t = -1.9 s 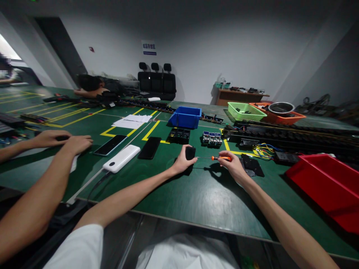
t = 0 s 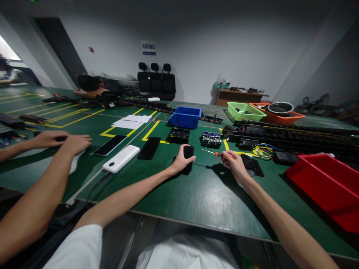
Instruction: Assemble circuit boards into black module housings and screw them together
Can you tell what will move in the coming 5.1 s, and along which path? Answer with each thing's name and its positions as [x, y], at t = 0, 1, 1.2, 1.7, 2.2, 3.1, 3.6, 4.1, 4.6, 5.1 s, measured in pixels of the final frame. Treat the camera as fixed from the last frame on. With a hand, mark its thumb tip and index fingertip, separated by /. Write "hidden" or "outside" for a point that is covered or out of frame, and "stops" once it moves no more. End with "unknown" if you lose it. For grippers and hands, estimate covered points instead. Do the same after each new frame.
black module housing: [188, 154] [192, 157] [192, 158] [192, 158] [192, 158] [187, 157] [188, 158] [188, 160] stops
left hand: [196, 157]/[191, 147] [198, 161]/[195, 149] [198, 161]/[195, 149] [198, 159]/[195, 150] [196, 157]/[195, 149] [188, 148]/[193, 149] [190, 149]/[193, 150] [194, 152]/[192, 151] stops
right hand: [223, 153]/[222, 156] [220, 156]/[219, 158] [219, 156]/[219, 159] [219, 156]/[218, 159] [219, 157]/[218, 159] [221, 155]/[220, 158] [221, 155]/[220, 157] [220, 156]/[220, 158] stops

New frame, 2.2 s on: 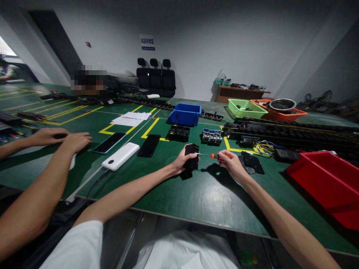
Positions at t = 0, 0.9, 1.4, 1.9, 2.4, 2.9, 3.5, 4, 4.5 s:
black module housing: [192, 155] [187, 155] [188, 155] [188, 158] [188, 159] [187, 159] [186, 161] [189, 163] [189, 163]
orange-handled screwdriver: [214, 155] [216, 155] [216, 154] [216, 156] [214, 156] [214, 156] [216, 162] [224, 160] [225, 159]
left hand: [197, 154]/[195, 146] [189, 145]/[193, 147] [191, 147]/[193, 148] [194, 149]/[192, 149] [195, 151]/[192, 149] [195, 150]/[192, 149] [192, 161]/[194, 155] [202, 172]/[205, 170] [202, 169]/[207, 168]
right hand: [220, 154]/[219, 156] [222, 153]/[220, 155] [221, 153]/[221, 155] [220, 154]/[220, 156] [218, 156]/[219, 157] [219, 155]/[219, 156] [220, 157]/[222, 160] [227, 154]/[231, 158] [228, 153]/[233, 157]

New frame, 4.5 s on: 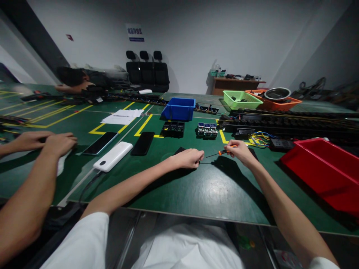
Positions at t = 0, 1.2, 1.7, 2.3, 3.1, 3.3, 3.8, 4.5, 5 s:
orange-handled screwdriver: [220, 152] [218, 149] [219, 148] [217, 149] [214, 147] [213, 147] [212, 149] [214, 146] [214, 146]
left hand: [197, 164]/[202, 163] [197, 154]/[193, 150] [197, 154]/[192, 149] [191, 153]/[195, 153] [192, 147]/[194, 143] [192, 147]/[193, 147] [192, 150]/[194, 149] [184, 159]/[183, 153] [186, 148]/[183, 142]
right hand: [223, 146]/[228, 150] [223, 144]/[227, 148] [224, 143]/[228, 147] [222, 145]/[225, 148] [219, 143]/[221, 148] [219, 144]/[221, 148] [218, 145]/[220, 149] [219, 143]/[221, 148] [220, 143]/[222, 147]

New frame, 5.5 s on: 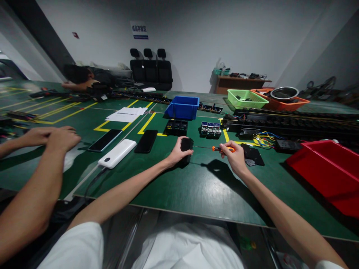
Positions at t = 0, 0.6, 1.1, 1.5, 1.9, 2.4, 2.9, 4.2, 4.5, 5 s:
right hand: [221, 145]/[223, 149] [219, 147]/[220, 151] [218, 148]/[220, 151] [217, 149]/[219, 150] [216, 153]/[218, 150] [216, 152]/[216, 154] [216, 155]/[218, 150] [218, 150]/[219, 150] [219, 149]/[219, 154] [218, 150]/[219, 150]

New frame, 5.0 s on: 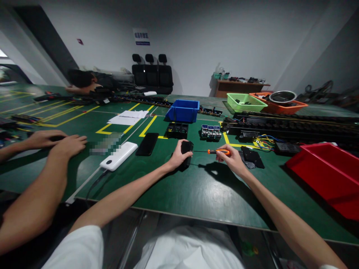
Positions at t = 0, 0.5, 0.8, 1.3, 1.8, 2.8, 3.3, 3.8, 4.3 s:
black module housing: [187, 151] [187, 151] [186, 151] [188, 153] [197, 155] [189, 153] [186, 153] stops
left hand: [193, 153]/[188, 142] [193, 153]/[188, 142] [192, 151]/[187, 142] [189, 147]/[188, 142] [196, 150]/[192, 144] [195, 153]/[192, 144] [192, 151]/[188, 144] [191, 153]/[191, 144] [192, 154]/[194, 148]
right hand: [218, 153]/[219, 152] [218, 153]/[218, 151] [220, 151]/[221, 149] [216, 154]/[214, 153] [199, 167]/[202, 158] [217, 152]/[215, 149] [212, 154]/[213, 157] [213, 154]/[213, 158] [212, 157]/[212, 161]

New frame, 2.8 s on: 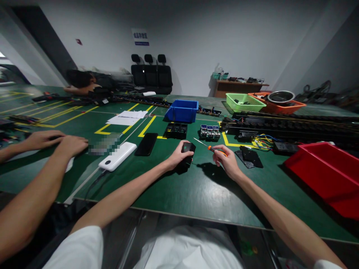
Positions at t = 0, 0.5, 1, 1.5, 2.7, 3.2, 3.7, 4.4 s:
orange-handled screwdriver: [210, 148] [208, 154] [208, 155] [209, 157] [208, 155] stops
right hand: [216, 152]/[213, 149] [211, 154]/[212, 157] [212, 154]/[212, 157] [211, 157]/[210, 161] [215, 150]/[210, 159] [211, 159]/[210, 157] [217, 148]/[211, 156] [211, 158]/[212, 156]

